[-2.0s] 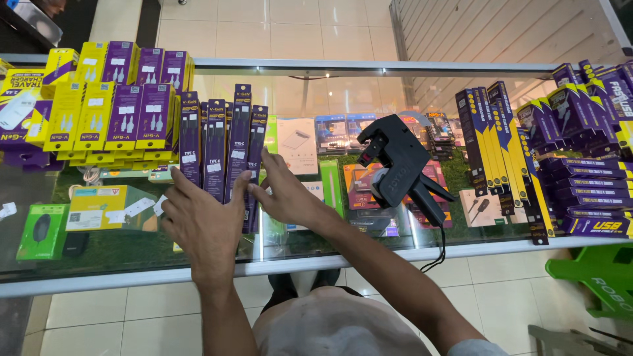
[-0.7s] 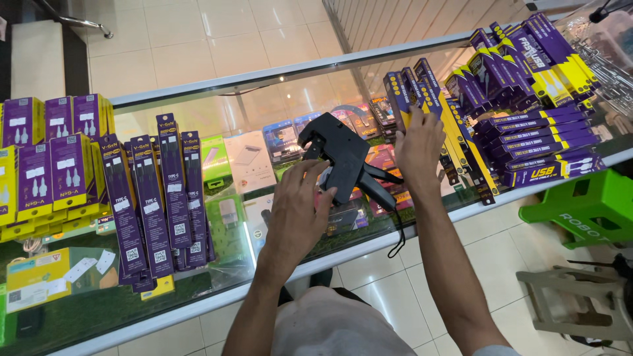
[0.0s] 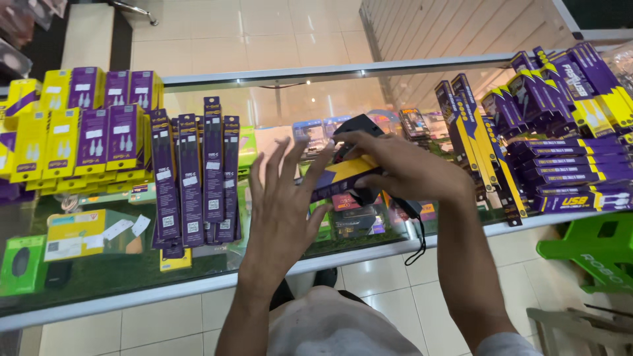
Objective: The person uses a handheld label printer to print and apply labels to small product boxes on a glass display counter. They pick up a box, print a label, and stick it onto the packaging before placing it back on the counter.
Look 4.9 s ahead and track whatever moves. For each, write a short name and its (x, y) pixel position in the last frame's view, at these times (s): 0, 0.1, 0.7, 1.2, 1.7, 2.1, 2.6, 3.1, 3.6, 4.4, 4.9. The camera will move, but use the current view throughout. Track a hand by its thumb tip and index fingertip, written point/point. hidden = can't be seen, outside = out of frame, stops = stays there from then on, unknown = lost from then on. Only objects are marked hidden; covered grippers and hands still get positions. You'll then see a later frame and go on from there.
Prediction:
black handheld label gun: (364, 138) (364, 138) (370, 154) (368, 154) (360, 161) (356, 169) (355, 170) (381, 169) (405, 187) (407, 182) (402, 185)
pair of slim purple and yellow cable boxes: (341, 178) (321, 182) (278, 167) (281, 162) (280, 174) stops
left hand: (330, 204)/(330, 151) (304, 204)/(310, 162) (284, 196)/(262, 183) (308, 179)/(261, 165) (346, 177)/(343, 160) (350, 180)/(339, 161) (349, 183)/(338, 162) (344, 207)/(333, 194) (351, 207)/(350, 196) (358, 210)/(355, 211) (354, 216)/(357, 212)
right hand: (357, 182)/(332, 140) (334, 186)/(312, 149) (365, 194)/(388, 147) (374, 187)/(385, 173) (337, 208)/(346, 209) (348, 206)/(377, 210) (348, 209)/(375, 215) (371, 218)/(383, 221) (400, 237)/(372, 206) (401, 236)/(381, 223) (398, 239)/(376, 225)

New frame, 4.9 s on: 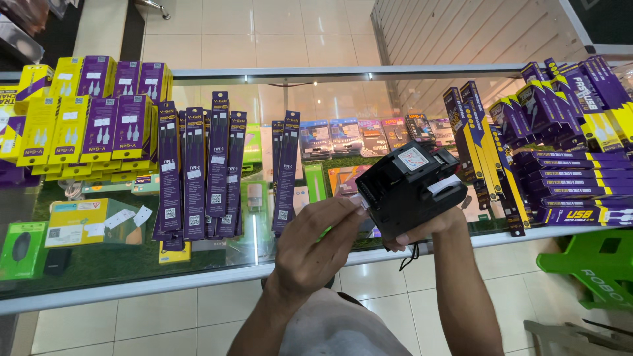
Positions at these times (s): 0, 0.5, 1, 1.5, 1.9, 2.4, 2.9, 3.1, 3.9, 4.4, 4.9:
black handheld label gun: (408, 188) (403, 189) (398, 192) (397, 191) (399, 189) (402, 188) (398, 188) (397, 187) (396, 189) (397, 190) (422, 178)
left hand: (358, 216)/(362, 211) (368, 221)/(362, 212) (357, 211)/(348, 220) (348, 209)/(335, 219) (361, 208)/(344, 199) (361, 206)/(356, 201) (360, 200)/(356, 194) (356, 199)/(355, 194) (347, 207)/(362, 205) (356, 206)/(385, 203) (321, 184)/(313, 173)
right hand: (400, 242)/(379, 228) (397, 244)/(376, 225) (394, 245)/(371, 230) (392, 245)/(374, 232) (393, 245)/(368, 222) (390, 240)/(374, 224) (389, 236)/(382, 228) (390, 237)/(385, 230) (385, 243)/(391, 245) (383, 247)/(399, 252) (399, 239)/(406, 248)

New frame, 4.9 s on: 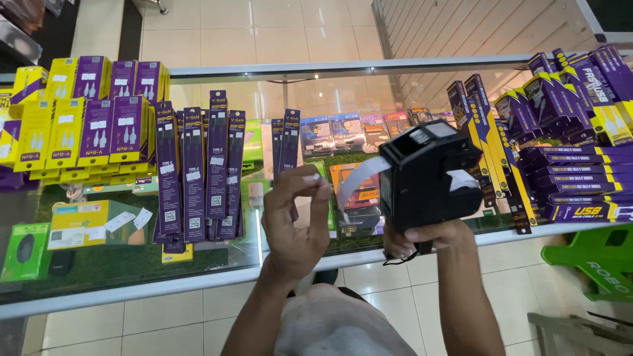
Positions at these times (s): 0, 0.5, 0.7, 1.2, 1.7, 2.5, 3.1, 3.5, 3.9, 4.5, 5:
black handheld label gun: (425, 178) (393, 157) (388, 161) (383, 156) (384, 161) stops
pair of slim purple and yellow cable boxes: (287, 160) (287, 160) (287, 160) (287, 160) (287, 160) (279, 168) (281, 167) (283, 166) (276, 170) (164, 169) (170, 177)
left hand: (321, 188)/(312, 178) (326, 198)/(307, 167) (327, 201)/(305, 166) (326, 196)/(300, 151) (320, 196)/(286, 150) (308, 195)/(269, 167) (295, 191)/(280, 174) (296, 191)/(285, 178) (295, 187)/(279, 187) (181, 193)/(159, 194) (338, 177)/(327, 192)
right hand: (402, 241)/(409, 250) (394, 196)/(413, 182) (386, 201)/(408, 182) (364, 192)/(367, 174) (320, 202)/(315, 200) (295, 173)/(298, 173) (290, 172)/(293, 173) (302, 169)/(309, 159) (294, 184)/(289, 158) (290, 206)/(275, 186) (397, 165)/(406, 141)

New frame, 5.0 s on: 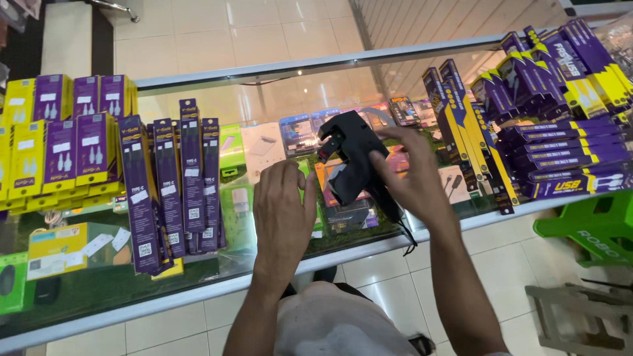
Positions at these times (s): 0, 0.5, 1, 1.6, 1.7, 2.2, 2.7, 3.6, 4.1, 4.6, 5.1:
black handheld label gun: (358, 155) (358, 155) (358, 155) (358, 155) (358, 155) (358, 155) (358, 155) (351, 155) (338, 163) (360, 158) (373, 176)
slim purple Type-C cable box: (444, 117) (445, 112) (426, 111) (376, 116) (374, 116) (347, 111) (297, 174) (266, 183) (252, 193) stops
bunch of long purple and yellow boxes: (475, 136) (476, 132) (454, 131) (418, 133) (419, 132) (414, 126) stops
left hand: (312, 176)/(304, 193) (311, 174)/(311, 173) (320, 184)/(312, 173) (318, 191)/(310, 180) (318, 192)/(311, 180) (301, 179)/(276, 144) (305, 204)/(288, 187) (305, 180)/(272, 159) (322, 176)/(319, 175) (322, 246)/(329, 230) (268, 205)/(274, 198)
right hand: (372, 158)/(378, 132) (436, 130)/(476, 109) (414, 136)/(449, 105) (385, 137)/(389, 112) (386, 140)/(389, 119) (383, 125)/(376, 124) (306, 163)/(305, 168) (366, 205)/(363, 180) (327, 227)/(324, 214) (360, 216)/(375, 218) (368, 236)/(379, 241)

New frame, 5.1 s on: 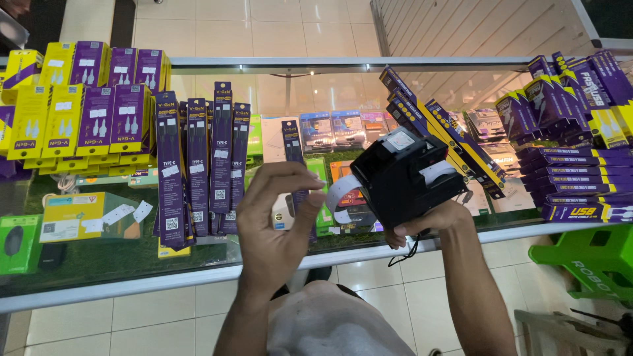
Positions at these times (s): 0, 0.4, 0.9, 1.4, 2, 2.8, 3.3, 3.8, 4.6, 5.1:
black handheld label gun: (404, 178) (403, 185) (405, 183) (402, 179) (398, 178) (374, 149) (366, 152) stops
left hand: (319, 190)/(322, 184) (357, 198)/(353, 193) (362, 201)/(364, 198) (360, 195)/(358, 189) (348, 190)/(354, 182) (282, 167)/(279, 158) (314, 176)/(303, 155) (324, 197)/(296, 157) (319, 198)/(290, 173) (314, 199)/(292, 177)
right hand: (391, 237)/(402, 243) (399, 241)/(397, 241) (400, 242)/(396, 237) (395, 234)/(391, 233) (393, 232)/(392, 232) (377, 195)/(385, 179) (368, 196)/(386, 180) (325, 195)/(313, 189) (303, 176)/(309, 178) (299, 170)/(305, 174)

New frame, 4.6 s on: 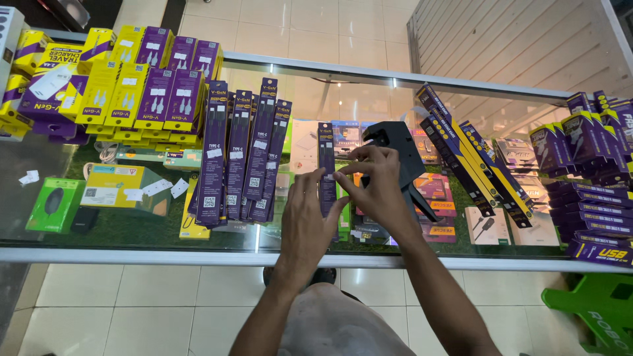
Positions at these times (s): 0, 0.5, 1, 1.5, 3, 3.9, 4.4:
black handheld label gun: (401, 158) (401, 158) (401, 158) (401, 158) (401, 181) (407, 180) (439, 189)
slim purple Type-C cable box: (326, 173) (328, 172) (328, 170) (319, 159) (244, 164) stops
left hand: (349, 198)/(324, 170) (342, 199)/(324, 175) (339, 199)/(328, 173) (328, 191)/(318, 169) (371, 196)/(371, 175) (397, 190)/(385, 182) (363, 207)/(351, 225)
right hand: (335, 175)/(340, 178) (331, 169)/(336, 174) (328, 170)/(333, 169) (351, 160)/(348, 148) (381, 224)/(386, 234) (386, 226)/(412, 240) (423, 242)/(405, 221)

